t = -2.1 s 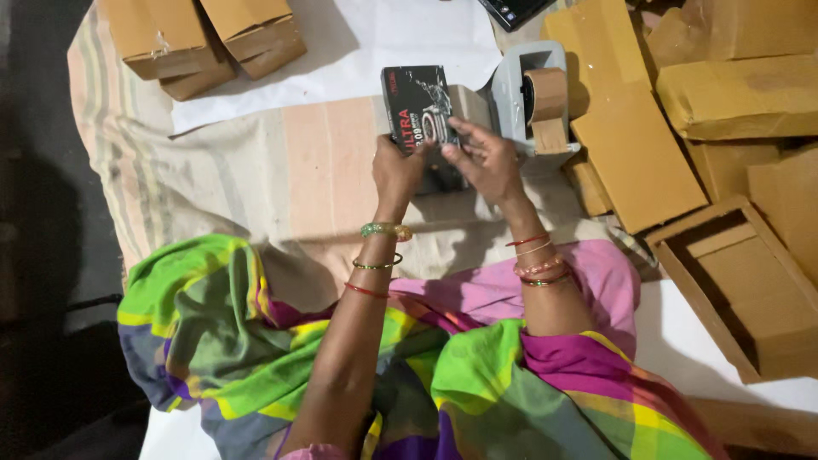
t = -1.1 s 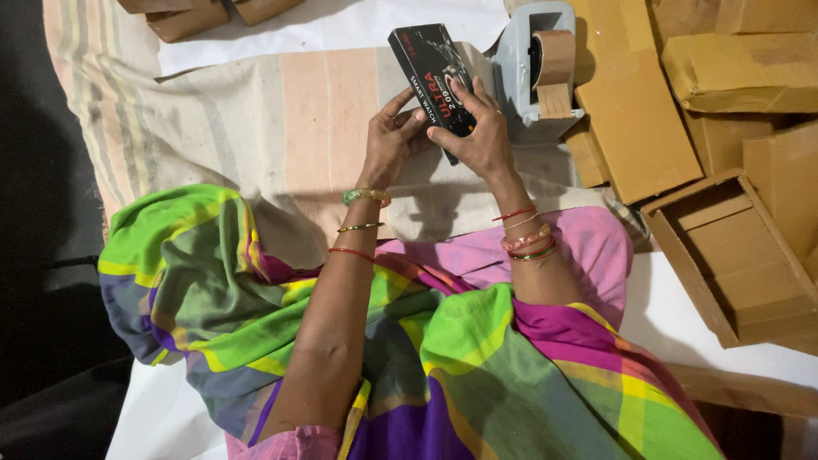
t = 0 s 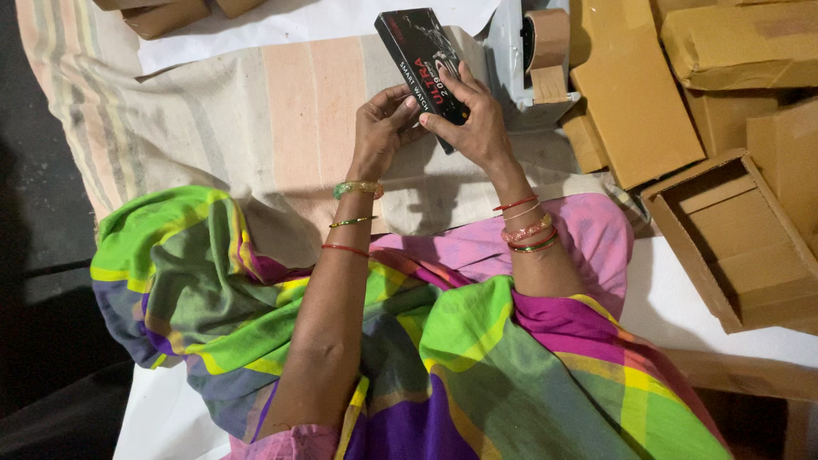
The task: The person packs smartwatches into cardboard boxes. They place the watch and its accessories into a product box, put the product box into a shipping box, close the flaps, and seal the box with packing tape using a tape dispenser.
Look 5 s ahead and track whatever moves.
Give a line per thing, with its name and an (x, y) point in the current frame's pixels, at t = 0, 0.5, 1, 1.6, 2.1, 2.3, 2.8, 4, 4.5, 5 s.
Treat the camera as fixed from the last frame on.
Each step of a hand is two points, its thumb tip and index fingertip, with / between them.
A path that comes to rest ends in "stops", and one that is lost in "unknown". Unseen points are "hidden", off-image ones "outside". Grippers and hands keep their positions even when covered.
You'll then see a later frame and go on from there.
black smartwatch box lid: (426, 73) (429, 71) (435, 64) (456, 88) (468, 72) (474, 72) (444, 72) (467, 60) (439, 66) (439, 66)
white box tray with smartwatch and orange strap: hidden hidden hidden hidden hidden hidden (419, 108) (390, 105) (373, 103) (380, 106)
white paper leaflet: hidden hidden hidden hidden hidden hidden hidden (381, 85) (362, 78) (383, 54)
left hand: (411, 100)/(417, 90) (410, 101)/(416, 93) (414, 103)/(410, 89) (392, 101)/(390, 79) (439, 154)/(433, 113) (419, 125)/(436, 113) (425, 108)/(412, 86) (368, 119)/(353, 91) (351, 110)/(337, 84) (360, 114)/(347, 90)
right hand: (422, 123)/(443, 71) (423, 123)/(440, 71) (429, 115)/(442, 72) (470, 120)/(439, 59) (422, 123)/(464, 73) (437, 130)/(458, 59) (444, 143)/(449, 72) (464, 111)/(476, 56) (436, 104)/(445, 93) (402, 102)/(404, 101)

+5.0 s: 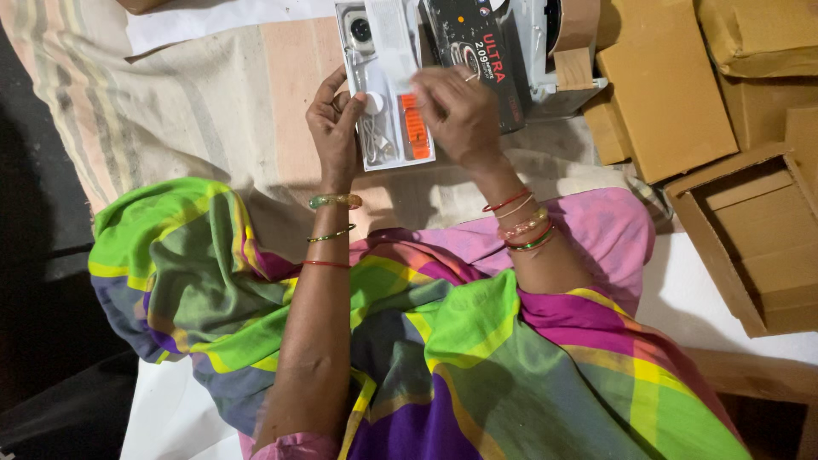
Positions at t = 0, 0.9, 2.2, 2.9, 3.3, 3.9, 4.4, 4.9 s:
white box tray with smartwatch and orange strap: (386, 84) (378, 83) (388, 104) (364, 82) (298, 78) (317, 74) (378, 81) (379, 79)
white paper leaflet: (394, 41) (460, 44) (460, 44) (460, 44) (460, 44) (460, 44) (460, 47) (432, 49)
left hand: (364, 94)/(349, 66) (353, 92)/(341, 65) (357, 95)/(360, 76) (328, 86)/(332, 67) (302, 86)/(352, 66) (321, 90)/(343, 78) (346, 84)/(351, 81) (347, 82)/(351, 76)
right hand: (411, 83)/(413, 80) (498, 58)/(512, 28) (408, 85)/(406, 30) (420, 114)/(426, 124) (442, 91)/(434, 107) (491, 53)/(490, 60) (445, 75)/(489, 51) (451, 66)/(456, 54)

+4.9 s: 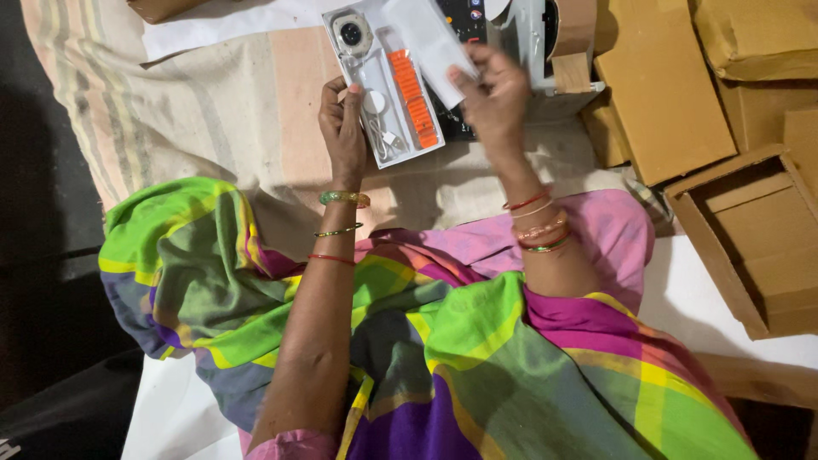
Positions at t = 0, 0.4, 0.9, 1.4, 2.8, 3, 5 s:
black smartwatch box lid: (460, 64) (460, 64) (451, 54) (427, 55) (377, 76) (377, 77) outside
white box tray with smartwatch and orange strap: (383, 84) (376, 86) (349, 80) (370, 81) (366, 104) (364, 103) hidden
white paper leaflet: (429, 49) (379, 67) (346, 64) (377, 65) hidden hidden hidden
left hand: (352, 87)/(356, 81) (347, 87)/(350, 82) (317, 94)/(322, 88) (350, 86)/(354, 83) (344, 78)/(367, 83) (358, 85)/(363, 68) outside
right hand: (453, 71)/(457, 60) (425, 84)/(443, 64) (436, 130)/(467, 48) (421, 121)/(445, 43) (402, 162)/(391, 70) (396, 162)/(391, 73) (700, 36)/(701, 8)

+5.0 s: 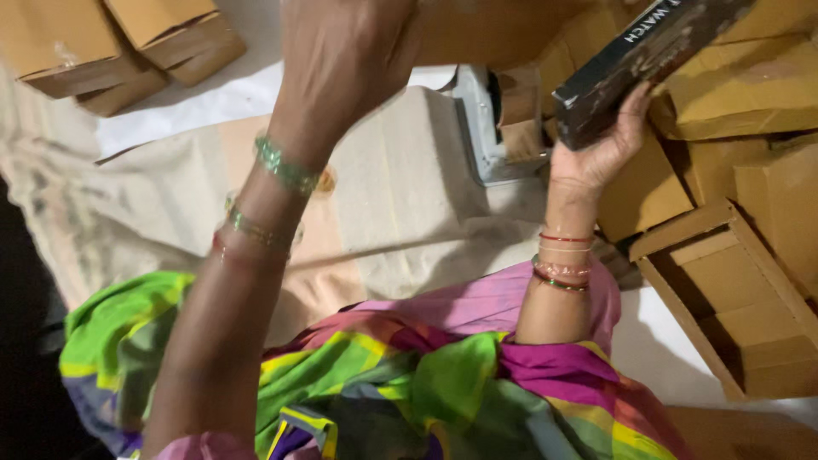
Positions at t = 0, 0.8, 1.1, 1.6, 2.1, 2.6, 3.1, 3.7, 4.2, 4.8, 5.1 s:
black smartwatch box lid: (645, 57) (309, 152) (357, 187) (397, 177) (387, 175) (387, 175) (387, 175) (387, 175) (387, 175) hidden hidden
brown cardboard shipping box: (486, 28) (393, 189) (383, 192) (401, 164) (403, 159) (407, 166) (399, 158) (395, 158) (392, 158) (385, 155) (378, 148)
left hand: (393, 48)/(394, 29) (345, 202)/(326, 149) (314, 177)/(289, 127) (314, 133)/(288, 142) (312, 146)/(274, 126) (394, 200)/(355, 135) (346, 122)/(351, 115) (374, 166)/(356, 156) (383, 177)/(290, 113) (377, 173)/(308, 121) (363, 151)/(341, 126)
right hand: (640, 97)/(639, 68) (407, 141)/(405, 78) (406, 163)/(363, 119) (426, 140)/(395, 126) (408, 156)/(409, 136) (504, 131)/(507, 120) (443, 180)/(441, 158) (432, 177)/(445, 96) (436, 134)/(459, 110) (450, 133)/(434, 102) (431, 134)/(433, 91)

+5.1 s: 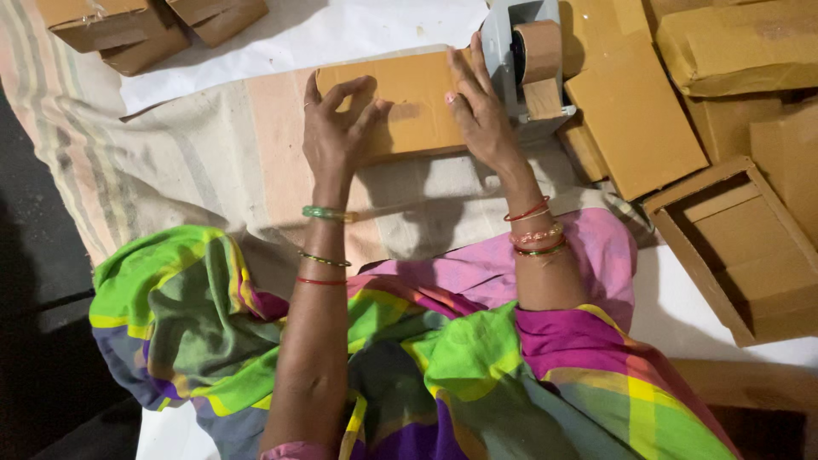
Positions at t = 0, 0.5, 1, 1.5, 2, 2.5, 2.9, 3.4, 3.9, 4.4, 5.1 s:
strip of brown packing tape: hidden hidden (542, 91) (548, 96) (548, 106) (563, 127) (476, 81) (444, 83) (431, 97) (412, 100) (412, 100)
left hand: (382, 109)/(360, 86) (464, 153)/(438, 91) (465, 152)/(439, 86) (462, 147)/(436, 82) (455, 142)/(403, 92) (436, 149)/(403, 107) (434, 145)/(398, 106) (430, 145)/(394, 106) (406, 140)/(394, 111) (429, 145)/(389, 111) (377, 91)/(310, 65)
right hand: (450, 93)/(452, 48) (466, 85)/(461, 50) (541, 93)/(558, 99) (571, 98)/(571, 96) (547, 122)/(551, 125) (560, 132)/(567, 136) (480, 91)/(486, 83) (434, 92)/(464, 65) (409, 127)/(409, 89) (406, 45)/outside (443, 92)/(487, 46)

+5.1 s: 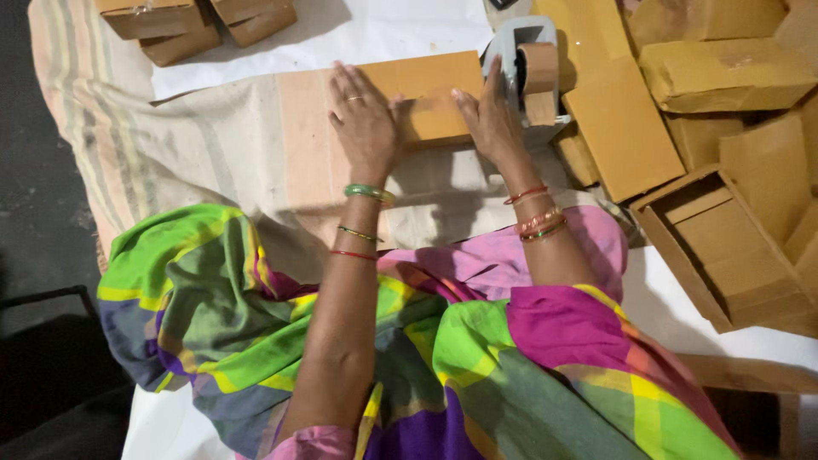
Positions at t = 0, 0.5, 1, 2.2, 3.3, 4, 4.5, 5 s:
brown cardboard shipping box: (415, 100) (432, 86) (430, 104) (427, 116) (389, 54) outside outside outside
left hand: (401, 88)/(346, 60) (383, 120)/(345, 74) (358, 142)/(378, 117) (391, 138)/(353, 122) (341, 104)/(334, 104) outside/(233, 13) unknown
right hand: (459, 94)/(499, 57) (485, 109)/(497, 71) (507, 89)/(498, 73) (477, 104)/(482, 97) (525, 78)/(516, 57) (495, 91)/(484, 75) (474, 102)/(470, 93) (476, 86)/(474, 72)

